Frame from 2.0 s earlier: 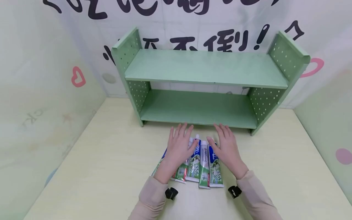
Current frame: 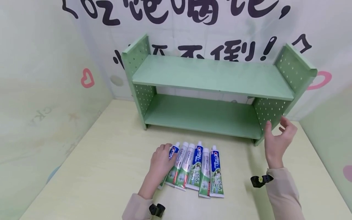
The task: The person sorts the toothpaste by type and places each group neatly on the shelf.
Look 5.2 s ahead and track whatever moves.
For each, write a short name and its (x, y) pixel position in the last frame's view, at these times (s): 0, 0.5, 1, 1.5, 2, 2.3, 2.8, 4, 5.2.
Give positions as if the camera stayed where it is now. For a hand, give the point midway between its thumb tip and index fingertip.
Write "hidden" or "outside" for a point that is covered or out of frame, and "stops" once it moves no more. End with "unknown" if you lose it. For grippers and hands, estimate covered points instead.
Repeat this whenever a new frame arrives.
blue and green Crest toothpaste tube: (169, 165) (169, 165) (169, 165) (169, 165) (166, 166) (167, 166) (167, 164) (197, 140) (228, 138)
left hand: (168, 150) (163, 156) (163, 160) (164, 162) (163, 163) (164, 164) (164, 160) (192, 138) (223, 136)

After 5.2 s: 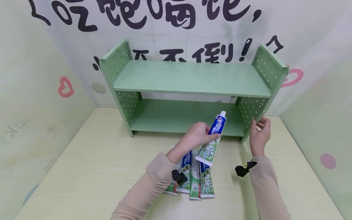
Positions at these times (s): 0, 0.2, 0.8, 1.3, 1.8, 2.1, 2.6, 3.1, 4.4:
blue and green Crest toothpaste tube: (212, 139) (217, 137) (229, 126) (233, 111) (236, 95) (236, 86) (237, 79) stops
left hand: (209, 137) (214, 136) (226, 124) (231, 110) (232, 93) (231, 83) (232, 74) (232, 71) (220, 80)

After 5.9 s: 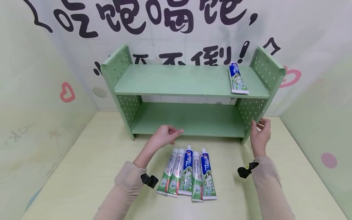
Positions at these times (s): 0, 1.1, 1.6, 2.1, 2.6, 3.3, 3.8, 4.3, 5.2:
slim white and green toothpaste tube: (168, 172) (168, 172) (168, 172) (168, 172) (168, 173) (168, 165) (176, 155) (192, 142) (213, 129)
left hand: (175, 132) (165, 162) (165, 165) (165, 167) (165, 168) (165, 161) (173, 150) (188, 138) (207, 125)

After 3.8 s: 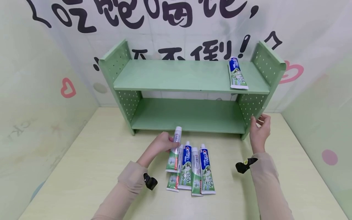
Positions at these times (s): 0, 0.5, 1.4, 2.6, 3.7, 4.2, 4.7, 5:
slim white and green toothpaste tube: (174, 150) (191, 138) (212, 125) (227, 118) stops
left hand: (172, 146) (187, 134) (207, 120) (221, 111) (188, 129) (169, 149) (169, 160) (170, 160)

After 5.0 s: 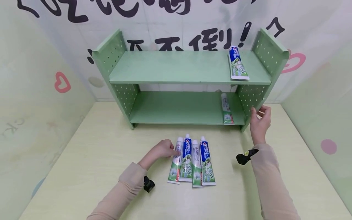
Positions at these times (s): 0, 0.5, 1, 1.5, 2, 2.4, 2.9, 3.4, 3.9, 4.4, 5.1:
slim white and green toothpaste tube: (177, 161) (176, 161) (176, 161) (175, 161) (173, 156) (173, 153) (180, 147) (189, 139) (196, 129) (198, 121) (199, 112)
left hand: (170, 153) (173, 156) (173, 156) (172, 155) (170, 151) (170, 148) (176, 142) (185, 134) (191, 124) (192, 115) (191, 105)

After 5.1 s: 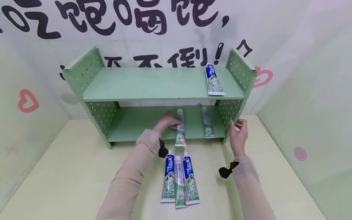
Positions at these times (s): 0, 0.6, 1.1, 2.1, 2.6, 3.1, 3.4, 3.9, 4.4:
left hand: (173, 120) (172, 117) (173, 119) (166, 121) (159, 132) (159, 152) (159, 168) (164, 175) (166, 179)

